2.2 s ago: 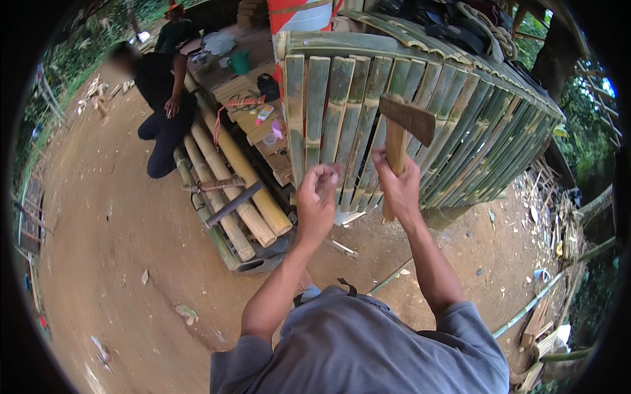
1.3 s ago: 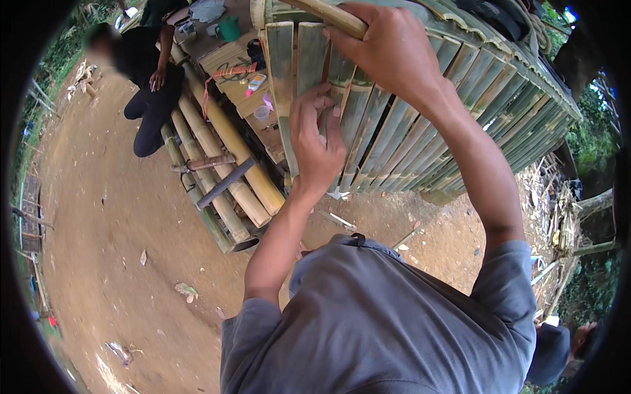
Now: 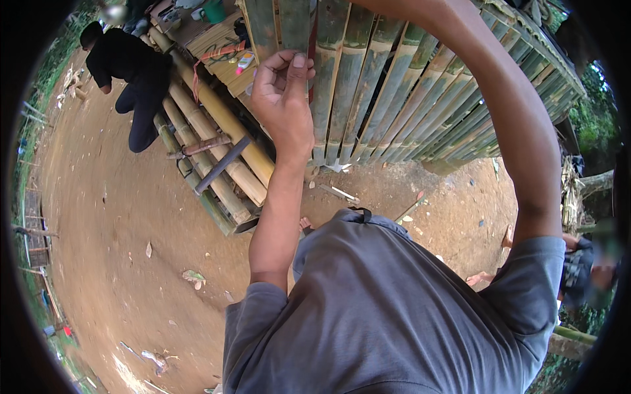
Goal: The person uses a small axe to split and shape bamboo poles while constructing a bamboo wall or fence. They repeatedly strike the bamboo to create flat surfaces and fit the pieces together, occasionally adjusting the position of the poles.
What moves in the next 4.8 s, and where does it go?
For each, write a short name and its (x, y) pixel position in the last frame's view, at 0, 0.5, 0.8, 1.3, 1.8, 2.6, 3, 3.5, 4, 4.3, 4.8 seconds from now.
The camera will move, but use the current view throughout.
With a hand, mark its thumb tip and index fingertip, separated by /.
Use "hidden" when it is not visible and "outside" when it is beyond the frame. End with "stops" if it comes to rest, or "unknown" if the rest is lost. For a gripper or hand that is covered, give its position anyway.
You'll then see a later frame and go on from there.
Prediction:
small axe with wooden handle: hidden hidden hidden hidden outside outside outside outside outside (367, 16) (343, 43)
left hand: (299, 58)/(294, 55) (305, 35)/(289, 24) (304, 29)/(299, 16) (290, 19)/(285, 12) (290, 16)/(281, 12) (285, 17)/(279, 11) (283, 18)/(277, 10) (286, 16)/(281, 6) (289, 12)/(282, 4) (299, 12)/(288, 3) (295, 20)/(289, 3)
right hand: outside outside outside outside outside outside outside outside outside (383, 48)/(400, 33) (367, 63)/(401, 41)

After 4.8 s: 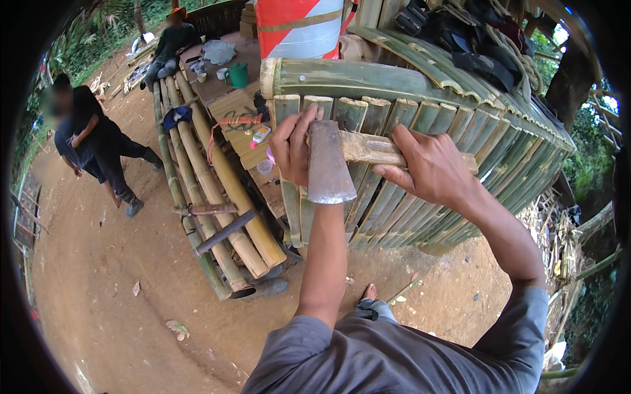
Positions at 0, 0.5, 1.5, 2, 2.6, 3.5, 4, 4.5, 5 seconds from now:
small axe with wooden handle: (355, 150) (364, 168) (372, 162) (361, 170) (362, 179) (424, 174) (427, 180) (405, 182) (398, 182)
left hand: (317, 123)/(314, 108) (316, 115)/(311, 106) (324, 116)/(311, 111) (326, 118)/(313, 113) (321, 116)/(313, 112) (324, 131)/(295, 126) (320, 133)/(297, 127) (321, 132)/(301, 113) (319, 133)/(299, 118)
right hand: (374, 171)/(405, 148) (383, 186)/(407, 151) (391, 183)/(415, 155) (383, 188)/(407, 155) (387, 199)/(408, 159) (439, 202)/(432, 207) (443, 206)/(435, 212) (417, 205)/(422, 211) (409, 207)/(415, 205)

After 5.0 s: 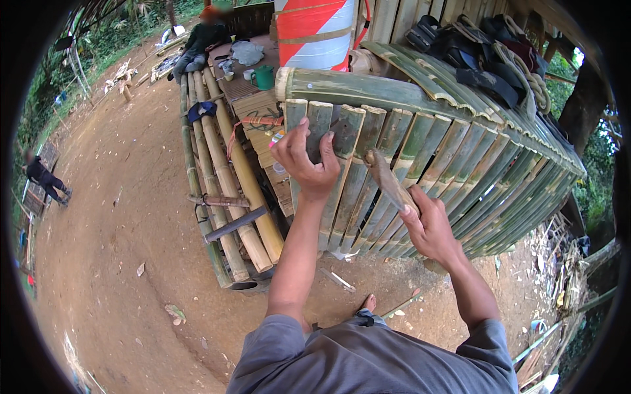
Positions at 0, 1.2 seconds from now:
small axe with wooden handle: (392, 183) (357, 175)
left hand: (326, 134)/(309, 119) (334, 145)/(323, 132)
right hand: (399, 205)/(409, 208) (372, 186)/(399, 159)

